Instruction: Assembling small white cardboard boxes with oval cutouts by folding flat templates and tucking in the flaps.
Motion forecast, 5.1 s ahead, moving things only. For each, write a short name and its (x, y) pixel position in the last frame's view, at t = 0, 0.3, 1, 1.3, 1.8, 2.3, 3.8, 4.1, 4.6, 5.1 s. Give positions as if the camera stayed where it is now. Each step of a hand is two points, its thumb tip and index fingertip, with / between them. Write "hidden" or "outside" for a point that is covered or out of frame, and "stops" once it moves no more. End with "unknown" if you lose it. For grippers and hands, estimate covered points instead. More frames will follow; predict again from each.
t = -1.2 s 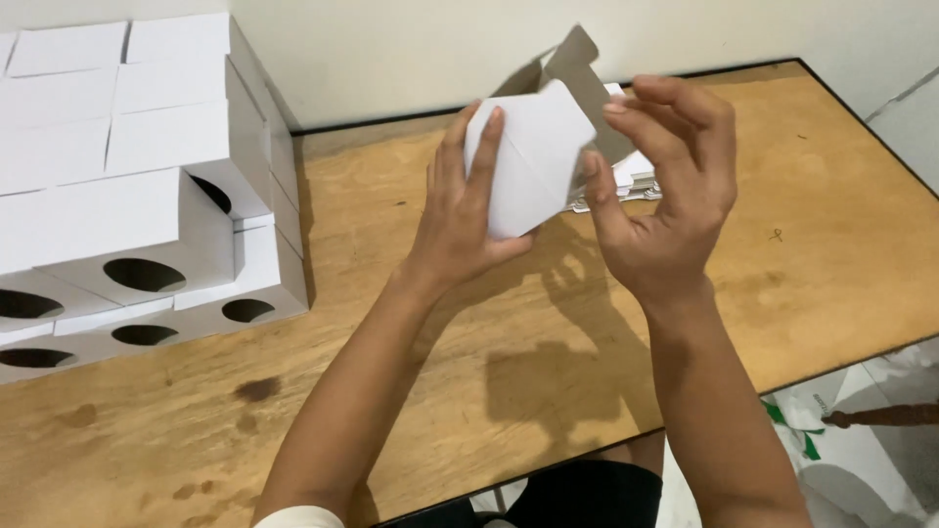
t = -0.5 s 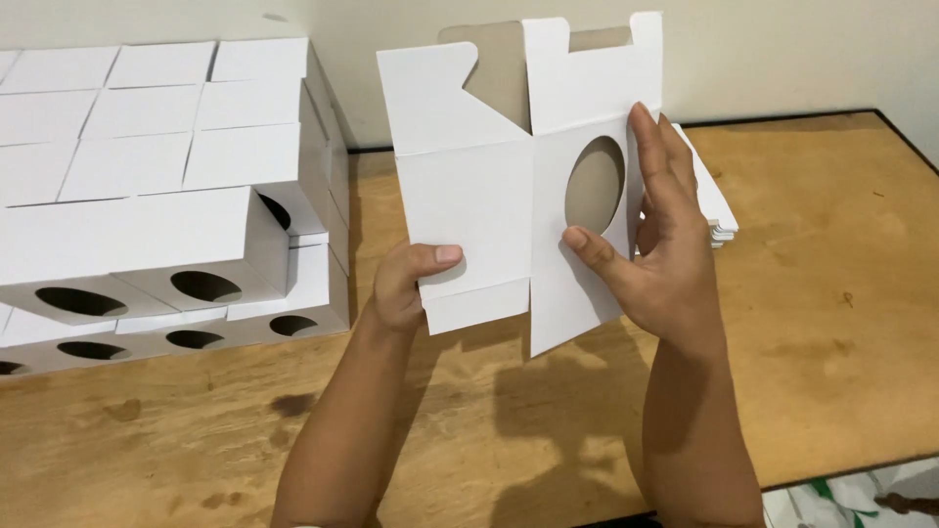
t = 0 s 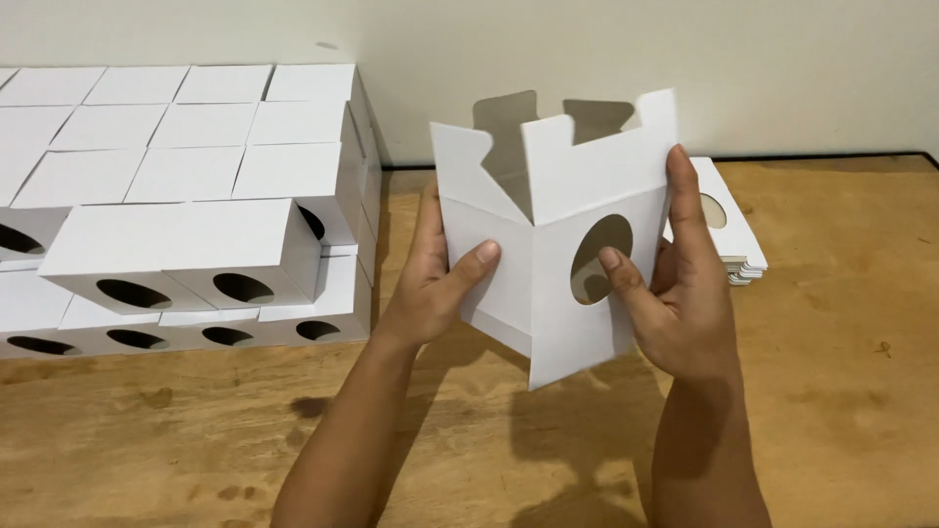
white cardboard box with oval cutout: (555, 242) (562, 240) (558, 234) (551, 242) (550, 218) (543, 257) (530, 253) (513, 233) (533, 243) (519, 246)
left hand: (491, 243)/(472, 174) (497, 252)/(474, 183) (482, 232)/(416, 161) (530, 330)/(469, 166) (480, 296)/(421, 163) (505, 326)/(447, 237) (534, 357)/(432, 211) (524, 328)/(428, 193) (554, 347)/(479, 210) (525, 345)/(431, 193)
right hand: (610, 252)/(679, 155) (615, 242)/(692, 150) (643, 237)/(691, 160) (585, 258)/(618, 177) (594, 255)/(656, 201) (633, 315)/(703, 199) (571, 297)/(551, 273) (561, 265)/(567, 261) (515, 332)/(529, 316) (620, 258)/(583, 277)

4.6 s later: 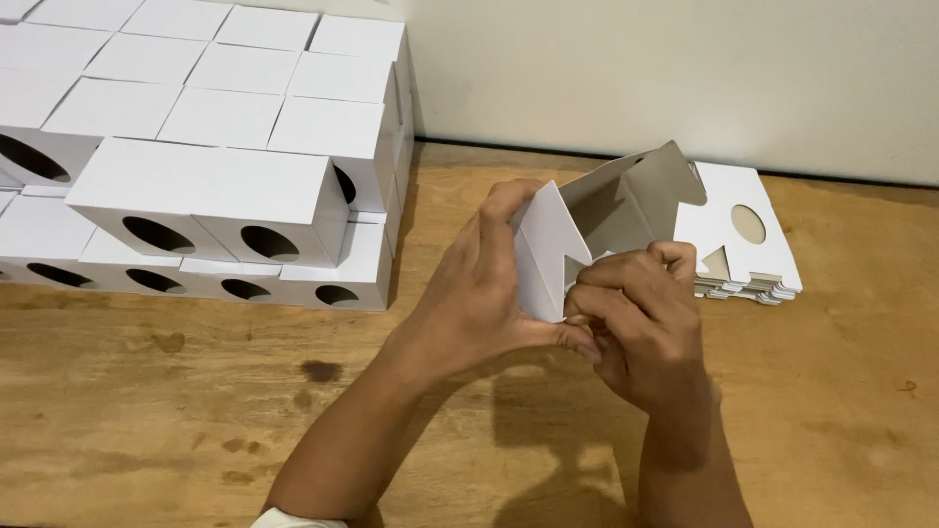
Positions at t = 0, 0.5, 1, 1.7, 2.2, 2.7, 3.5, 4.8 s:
white cardboard box with oval cutout: (594, 235) (574, 235) (584, 267) (623, 269) (617, 296) (616, 328) (608, 313) (604, 276)
left hand: (600, 346)/(540, 192) (574, 341)/(494, 166) (593, 315)/(533, 177) (599, 336)/(552, 176) (546, 347)/(552, 164) (576, 403)/(612, 280) (589, 383)/(609, 272) (573, 254)/(557, 182)
right hand: (564, 326)/(576, 310) (676, 262)/(635, 277) (576, 304)/(587, 281) (614, 301)/(639, 301) (720, 431)/(740, 279) (752, 341)/(711, 277) (690, 379)/(631, 298) (666, 266)/(679, 258)

